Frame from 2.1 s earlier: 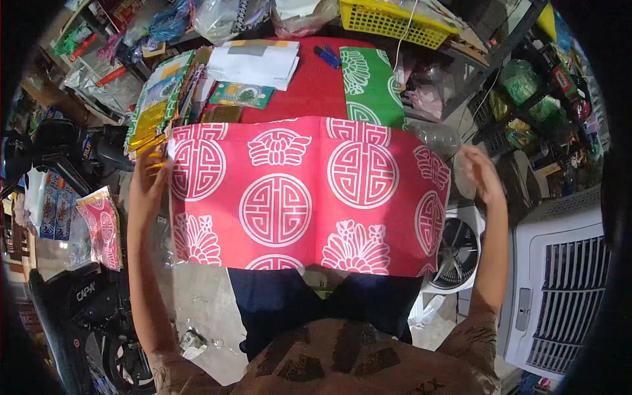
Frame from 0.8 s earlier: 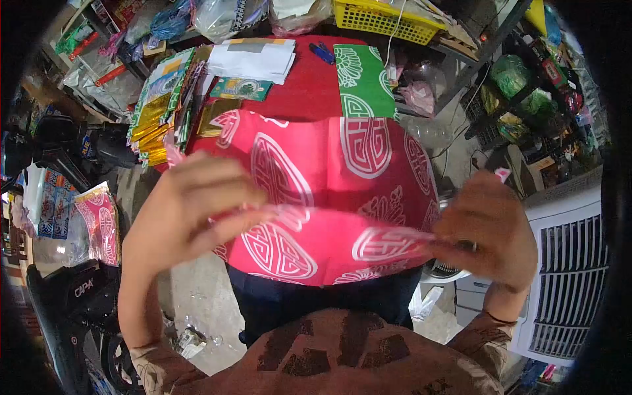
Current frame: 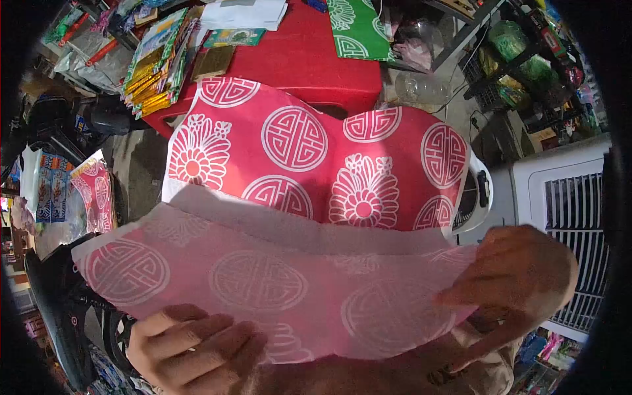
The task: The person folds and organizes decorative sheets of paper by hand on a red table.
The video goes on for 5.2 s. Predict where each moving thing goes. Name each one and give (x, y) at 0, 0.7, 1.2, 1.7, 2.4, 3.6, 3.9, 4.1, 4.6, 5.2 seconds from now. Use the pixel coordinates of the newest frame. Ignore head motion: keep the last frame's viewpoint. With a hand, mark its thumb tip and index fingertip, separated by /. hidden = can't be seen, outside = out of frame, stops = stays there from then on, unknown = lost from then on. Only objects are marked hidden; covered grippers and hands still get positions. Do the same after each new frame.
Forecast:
pink paper sheet with white patterns: (324, 227) (309, 240) (311, 240) (316, 240) (331, 210) (333, 180) (337, 184) (357, 189) (285, 195) (251, 193)
left hand: (239, 359)/(252, 342) (231, 364)/(252, 350) (244, 383)/(242, 348) (278, 377)/(286, 318) (267, 265)/(273, 251) (334, 252)/(347, 217) (366, 282)/(378, 236) (379, 287)/(375, 230) (363, 280)/(337, 235) (197, 243)/(210, 232)
right hand: (456, 354)/(449, 303) (482, 305)/(480, 261) (339, 253)/(333, 218) (345, 243)/(354, 235) (439, 174)/(427, 158) (486, 178)/(469, 173) (475, 194)/(481, 158) (504, 171)/(511, 119) (289, 131)/(326, 22) (295, 111)/(308, 85)

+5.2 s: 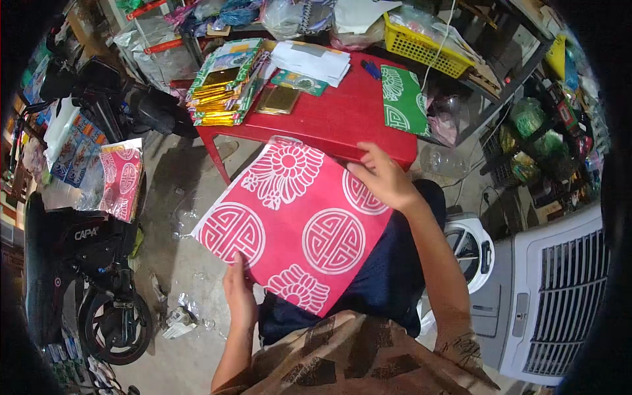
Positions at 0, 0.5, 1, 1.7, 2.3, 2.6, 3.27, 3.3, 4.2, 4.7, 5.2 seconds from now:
pink paper sheet with white patterns: (296, 225) (299, 224) (292, 163) (358, 94) (360, 91) (358, 91) (360, 103) (360, 103) (358, 108) (363, 116) (363, 110)
left hand: (233, 257)/(246, 251) (240, 246)/(251, 240) (212, 189)/(220, 179) (293, 85)/(298, 78) (311, 60)/(318, 63) (305, 56)/(314, 60) (315, 81)/(317, 76) (315, 82)/(317, 77) (307, 87)/(308, 89) (302, 88)/(310, 88) (304, 78)/(306, 82)
right hand: (351, 166)/(362, 145) (336, 179)/(333, 178) (363, 124)/(348, 118) (430, 73)/(416, 75) (428, 72)/(418, 70) (426, 74)/(415, 73) (409, 101)/(407, 98) (409, 100)/(407, 98) (409, 102)/(407, 101) (414, 103)/(411, 98) (426, 89)/(418, 93)

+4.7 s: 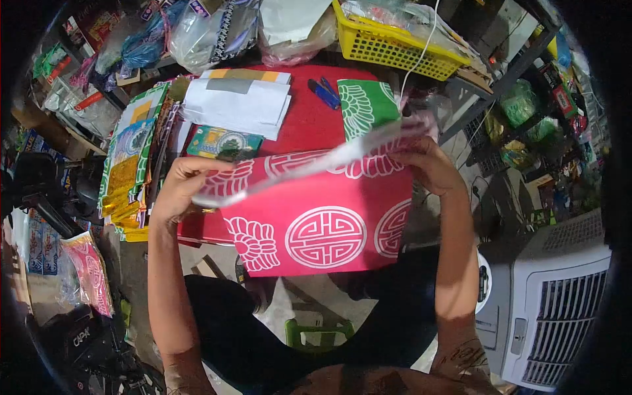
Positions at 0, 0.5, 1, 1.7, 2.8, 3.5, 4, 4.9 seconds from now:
pink paper sheet with white patterns: (316, 202) (313, 206) (317, 206) (317, 222) (312, 249) (313, 247) (314, 250) (324, 251)
left hand: (219, 174)/(229, 172) (213, 167)/(218, 173) (252, 184)/(239, 138) (266, 203)/(271, 198) (303, 240)/(305, 229) (305, 235)/(307, 227) (308, 234)/(311, 228) (293, 246)/(295, 237)
right hand: (394, 156)/(388, 144) (414, 136)/(400, 143) (387, 162)/(384, 130) (380, 174)/(369, 136) (330, 232)/(328, 218) (326, 228)/(325, 221) (331, 227)/(324, 221) (341, 230)/(337, 226)

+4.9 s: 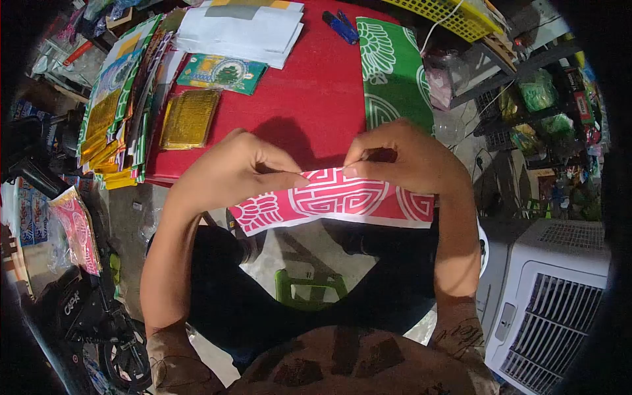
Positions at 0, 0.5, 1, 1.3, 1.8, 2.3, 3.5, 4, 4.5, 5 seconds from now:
pink paper sheet with white patterns: (334, 197) (362, 203) (337, 200) (315, 192) (298, 180) (319, 149) (310, 153) (306, 152) (321, 129) (323, 102)
left hand: (297, 189)/(300, 179) (279, 197)/(284, 186) (329, 182)/(321, 176) (294, 178)/(295, 174) (258, 167)/(265, 162) (307, 96)/(304, 66) (298, 122)/(270, 77) (309, 89)/(294, 72) (283, 74)/(283, 61) (255, 99)/(231, 69)
right hand: (356, 174)/(351, 169) (391, 181)/(388, 173) (349, 174)/(350, 166) (370, 170)/(369, 163) (410, 139)/(399, 113) (387, 84)/(397, 57) (336, 120)/(362, 83) (334, 123)/(358, 80) (467, 69)/(439, 51) (389, 96)/(389, 77)

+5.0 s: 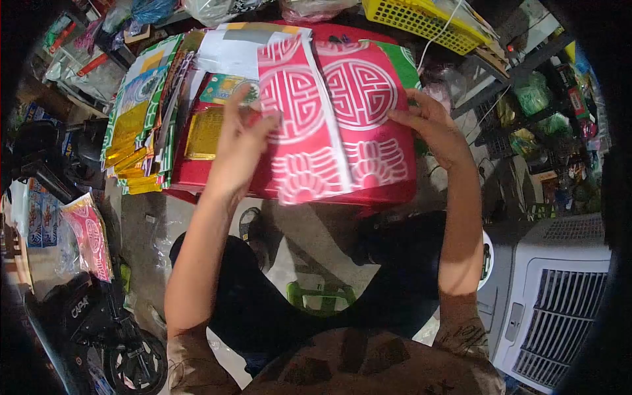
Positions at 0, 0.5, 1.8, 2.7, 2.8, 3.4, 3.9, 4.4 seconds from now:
pink paper sheet with white patterns: (334, 118) (347, 142) (356, 138) (338, 153) (337, 152) (337, 154) (337, 150) (332, 151)
left hand: (276, 116)/(253, 89) (351, 166)/(352, 126) (340, 116)/(326, 91) (286, 89)/(286, 93) (288, 90)/(284, 88) (285, 93)/(280, 76) (301, 95)/(293, 71) (311, 128)/(306, 92)
right hand: (389, 111)/(389, 94) (386, 107)/(390, 94) (409, 165)/(408, 152) (401, 184)/(387, 164) (398, 185)/(380, 167) (387, 201)/(384, 162) (357, 189)/(353, 150) (362, 184)/(350, 158)

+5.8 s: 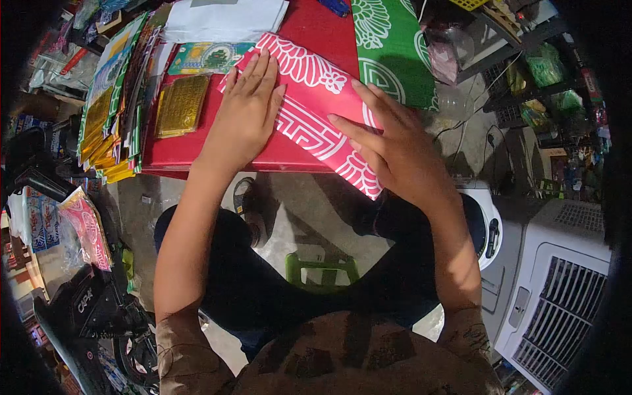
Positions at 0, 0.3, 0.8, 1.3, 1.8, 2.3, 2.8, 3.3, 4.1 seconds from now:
left hand: (279, 92)/(274, 58) (280, 91)/(273, 58) (281, 91)/(273, 58) (306, 105)/(269, 60) (306, 98)/(283, 49) (313, 144)/(308, 103) (320, 152)/(314, 108) (316, 151)/(312, 108) (321, 159)/(314, 109)

